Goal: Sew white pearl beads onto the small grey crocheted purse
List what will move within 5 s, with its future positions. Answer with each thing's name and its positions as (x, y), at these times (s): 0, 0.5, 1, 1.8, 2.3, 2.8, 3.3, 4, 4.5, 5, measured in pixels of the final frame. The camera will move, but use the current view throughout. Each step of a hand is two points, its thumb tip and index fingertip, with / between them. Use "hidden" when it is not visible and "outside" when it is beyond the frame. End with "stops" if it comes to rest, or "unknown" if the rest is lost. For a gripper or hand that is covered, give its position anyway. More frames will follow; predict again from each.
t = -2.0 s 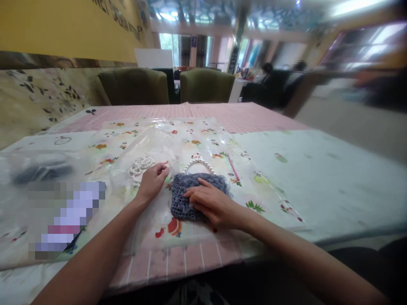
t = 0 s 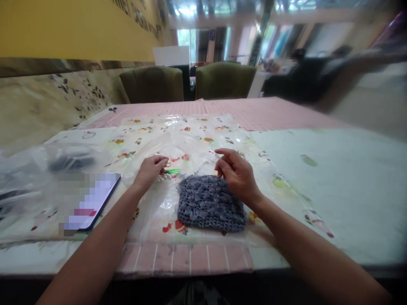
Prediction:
green thread snips: (172, 171) (172, 171) (172, 171) (172, 171) (168, 162) (170, 184) (176, 190) (174, 189) (170, 188) (171, 191)
left hand: (170, 161)/(170, 161) (170, 175)/(171, 176) (168, 170)/(168, 171) (158, 155)/(157, 159) (158, 154)/(156, 155) (174, 162)/(174, 165) (185, 166)/(184, 166) (182, 164)/(183, 169) (180, 165)/(178, 161) (183, 166)/(182, 170)
right hand: (219, 161)/(214, 153) (221, 157)/(223, 153) (224, 158)/(222, 154) (167, 163)/(171, 168) (173, 167)/(175, 166) (186, 149)/(179, 164) (186, 164)/(187, 163) (181, 169)/(179, 168) (193, 158)/(199, 168) (187, 159)/(188, 174)

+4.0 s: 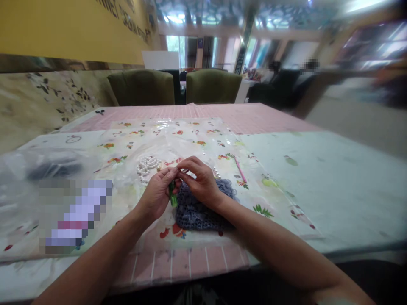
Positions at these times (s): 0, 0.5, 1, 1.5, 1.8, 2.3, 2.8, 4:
green thread snips: (172, 193) (168, 192) (170, 196) (170, 197) (170, 198) (167, 200) stops
left hand: (180, 168)/(180, 172) (177, 168)/(174, 165) (180, 170)/(179, 174) (184, 174)/(185, 175) (182, 172)/(182, 172) (184, 174)/(182, 176) (186, 176)/(182, 182) (186, 176)/(182, 183)
right hand: (178, 173)/(176, 172) (190, 161)/(196, 171) (185, 162)/(186, 178) (181, 167)/(186, 183) (180, 171)/(185, 180) (184, 177)/(184, 180) (183, 176)/(184, 177) (184, 176)/(187, 177)

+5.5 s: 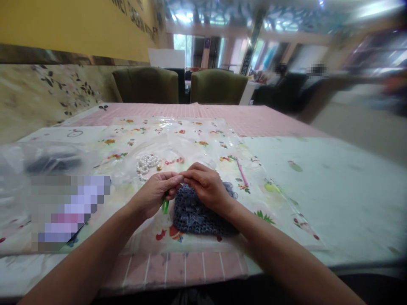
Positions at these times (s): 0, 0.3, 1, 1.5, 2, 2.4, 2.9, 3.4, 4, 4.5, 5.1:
green thread snips: (165, 204) (166, 204) (171, 204) (176, 207) (170, 187) (174, 176) (178, 170) (177, 171) (180, 175) stops
left hand: (185, 177)/(183, 184) (186, 176)/(181, 183) (186, 177)/(182, 185) (188, 181)/(186, 185) (166, 163)/(166, 170) (157, 156)/(157, 162) (179, 172)/(182, 164) (178, 170)/(181, 164) (183, 174)/(184, 170) (178, 170)/(177, 170) (178, 170)/(175, 170)
right hand: (183, 178)/(177, 180) (183, 177)/(178, 179) (185, 177)/(187, 181) (189, 166)/(195, 184) (172, 195)/(177, 197) (174, 189)/(179, 193) (180, 180)/(184, 186) (192, 169)/(193, 173) (176, 183)/(184, 186) (185, 171)/(189, 183) (193, 169)/(195, 171)

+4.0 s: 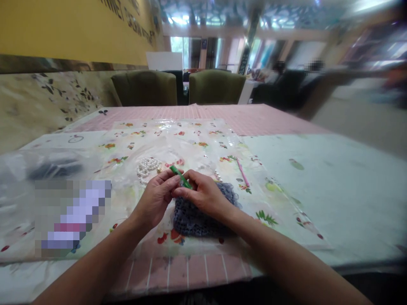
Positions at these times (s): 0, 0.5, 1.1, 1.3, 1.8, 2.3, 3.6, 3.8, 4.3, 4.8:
green thread snips: (181, 177) (181, 178) (182, 180) (175, 178) (165, 196) stops
left hand: (183, 177)/(184, 173) (177, 173)/(176, 172) (177, 173)/(175, 173) (173, 172)/(169, 174) (175, 180)/(174, 176) (159, 163)/(158, 161) (135, 171)/(133, 168) (130, 166)/(126, 174) (145, 171)/(139, 179) (153, 173)/(148, 182)
right hand: (176, 186)/(184, 188) (184, 173)/(189, 185) (193, 171)/(194, 173) (191, 177)/(194, 175) (187, 179)/(188, 182) (168, 192)/(168, 195) (155, 183)/(153, 186) (148, 186)/(148, 186) (149, 177)/(149, 178) (155, 178)/(152, 176)

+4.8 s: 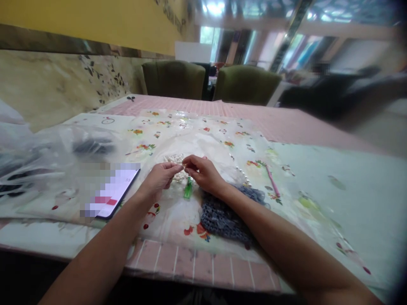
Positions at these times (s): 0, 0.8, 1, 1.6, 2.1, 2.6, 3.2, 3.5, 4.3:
left hand: (186, 165)/(179, 172) (188, 168)/(178, 174) (188, 169)/(178, 174) (188, 172)/(180, 174) (189, 165)/(184, 170) (186, 165)/(178, 170) (184, 159)/(177, 170) (187, 161)/(179, 174) (175, 155)/(171, 164)
right hand: (186, 169)/(183, 168) (185, 171)/(184, 175) (185, 171)/(185, 175) (186, 172)/(186, 174) (188, 164)/(190, 167) (192, 156)/(195, 164) (183, 166)/(183, 167) (184, 169)/(186, 170) (256, 121)/(265, 126)

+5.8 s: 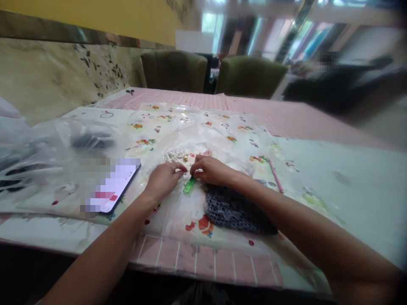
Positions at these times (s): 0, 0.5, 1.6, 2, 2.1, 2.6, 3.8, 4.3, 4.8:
left hand: (183, 171)/(187, 171) (174, 172)/(175, 170) (189, 166)/(189, 165) (189, 169)/(189, 170) (190, 169)/(190, 170) (191, 165)/(189, 168) (191, 166)/(189, 169) (188, 163)/(185, 166) (185, 162)/(179, 162)
right hand: (196, 174)/(192, 177) (197, 170)/(196, 171) (188, 161)/(192, 167) (185, 162)/(196, 171) (186, 162)/(196, 170) (188, 159)/(196, 170) (190, 160)/(197, 173) (187, 161)/(196, 171) (197, 158)/(202, 167)

